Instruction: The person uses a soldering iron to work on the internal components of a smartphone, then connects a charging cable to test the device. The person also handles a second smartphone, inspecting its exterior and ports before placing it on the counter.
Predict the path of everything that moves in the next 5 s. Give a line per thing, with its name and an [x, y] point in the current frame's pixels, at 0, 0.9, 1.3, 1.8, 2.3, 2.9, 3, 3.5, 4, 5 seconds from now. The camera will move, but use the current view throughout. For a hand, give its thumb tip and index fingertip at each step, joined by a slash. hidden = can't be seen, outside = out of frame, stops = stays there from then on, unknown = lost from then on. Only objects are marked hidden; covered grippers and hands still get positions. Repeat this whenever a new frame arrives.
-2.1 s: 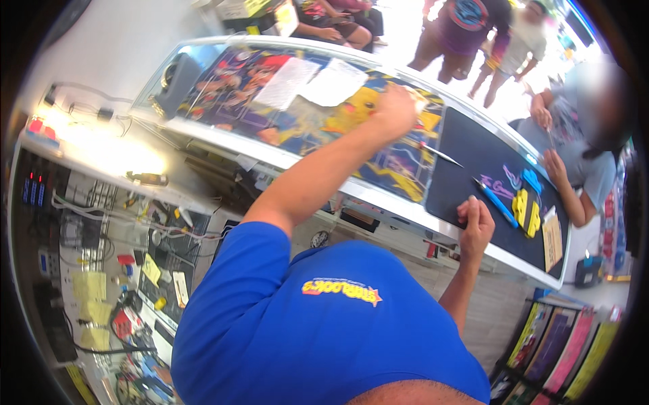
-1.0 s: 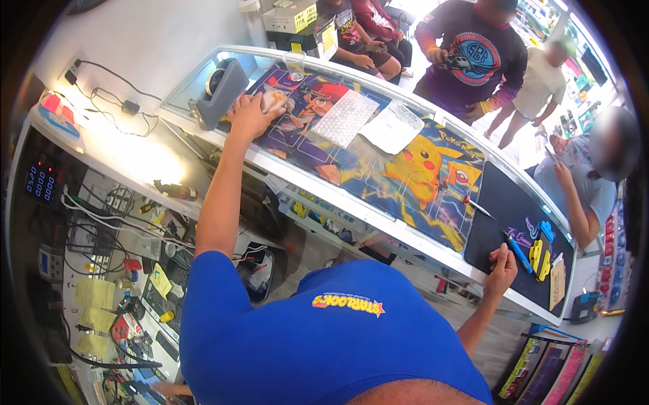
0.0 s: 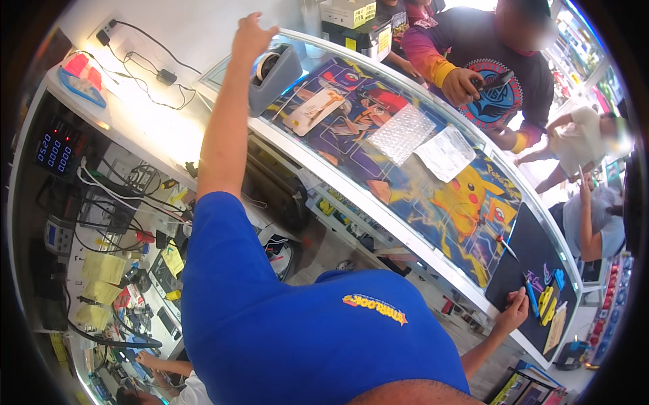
thin silver screwdriver with red cap: [508, 248] [508, 248] [508, 248] [507, 241] [486, 227] [503, 243] [523, 245] [513, 251] stops
blue pen-shaped tool: [531, 297] [531, 297] [531, 297] [533, 284] [519, 253] [504, 262] stops
blue plastic clamp: [559, 278] [559, 278] [559, 278] [559, 278] [559, 278] [559, 278] [559, 278] [559, 277] [567, 277] [574, 282]
left hand: [279, 28]/[259, 15] [214, 21]/[203, 18] [323, 116]/[327, 136] [499, 243]/[499, 235] [486, 234]/[486, 222] [506, 241]/[506, 237] [521, 256]/[517, 255] [540, 299]/[538, 282] [551, 313]/[549, 284] [549, 287]/[541, 286]
right hand: [523, 289]/[511, 298] [518, 287]/[506, 294] [529, 293]/[537, 288] [529, 293]/[534, 284] [515, 255]/[518, 241] [543, 309]/[543, 301] [548, 332]/[548, 327] [543, 315]/[546, 313] [554, 318]/[547, 308] [563, 308]/[559, 301]

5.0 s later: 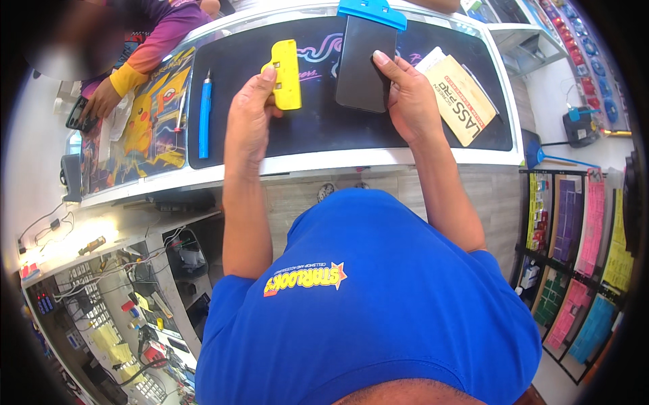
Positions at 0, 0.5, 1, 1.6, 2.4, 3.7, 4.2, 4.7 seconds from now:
yellow plastic clamp: [285, 75] [286, 89] [286, 89] [286, 89] [286, 89] hidden hidden hidden
blue plastic clamp: [372, 11] [335, 44] [340, 65] [337, 66] [337, 66] hidden hidden hidden
black smartphone: [365, 61] [354, 98] [437, 121] [566, 207] [600, 144] [548, 11] [542, 15] hidden
pink phone case: hidden hidden hidden hidden hidden [556, 17] [551, 11] [547, 5]
left hand: [270, 69]/[286, 75] [329, 27]/[329, 35] [362, 42]/[358, 42] [562, 212]/[562, 203] [600, 144]/[599, 140] [555, 24]/[551, 18] [549, 18]/[547, 13] [564, 21]/[561, 18]
right hand: [380, 55]/[368, 56] [364, 86]/[355, 90] [457, 123]/[438, 108] [555, 215]/[554, 203] [595, 150]/[593, 145] [549, 11]/[543, 7] [542, 15]/[536, 13] [551, 18]/[545, 12]

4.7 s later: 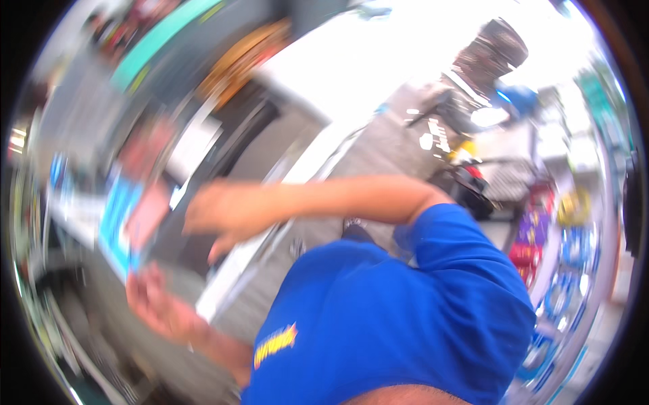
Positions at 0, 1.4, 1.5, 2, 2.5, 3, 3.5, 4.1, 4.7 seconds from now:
dark roller blind: hidden hidden hidden hidden hidden hidden outside outside [507, 7]
thin blind pull cord: hidden hidden hidden hidden [571, 55] [570, 49] [550, 51] [551, 59] [558, 61]
left hand: [147, 293]/[129, 273] [499, 12]/[500, 14] [506, 21]/[504, 22] [500, 18]/[492, 11] [502, 28]/[493, 17] [503, 32]/[494, 22] [502, 27]/[493, 18] [502, 27]/[494, 18] [504, 22]/[496, 13]
right hand: [219, 259]/[192, 230] [511, 92]/[508, 94] [514, 86]/[511, 89] [536, 36]/[536, 37] [570, 50]/[573, 58] [571, 48]/[570, 49] [553, 50]/[550, 51] [550, 57]/[548, 57] [567, 55]/[569, 56]

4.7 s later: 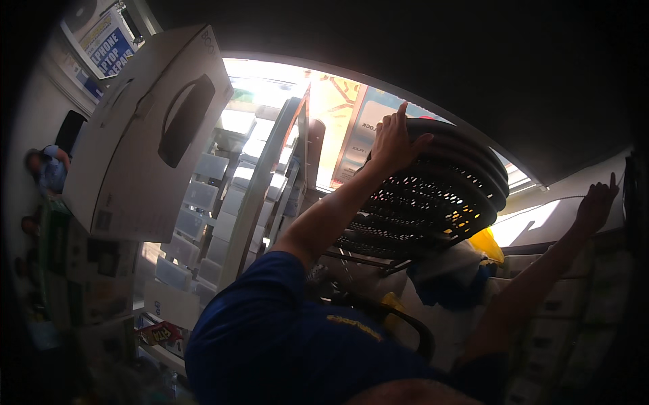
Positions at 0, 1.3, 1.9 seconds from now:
stack of black perforated chairs: [431, 190] [418, 199] [417, 227]
dark roller blind: [436, 61] [412, 98] [421, 114]
left hand: [429, 138]/[402, 103] [404, 127]/[401, 137] [322, 141]/[325, 125]
right hand: [603, 185]/[605, 172] [494, 150]/[487, 157] [498, 181]/[490, 192]

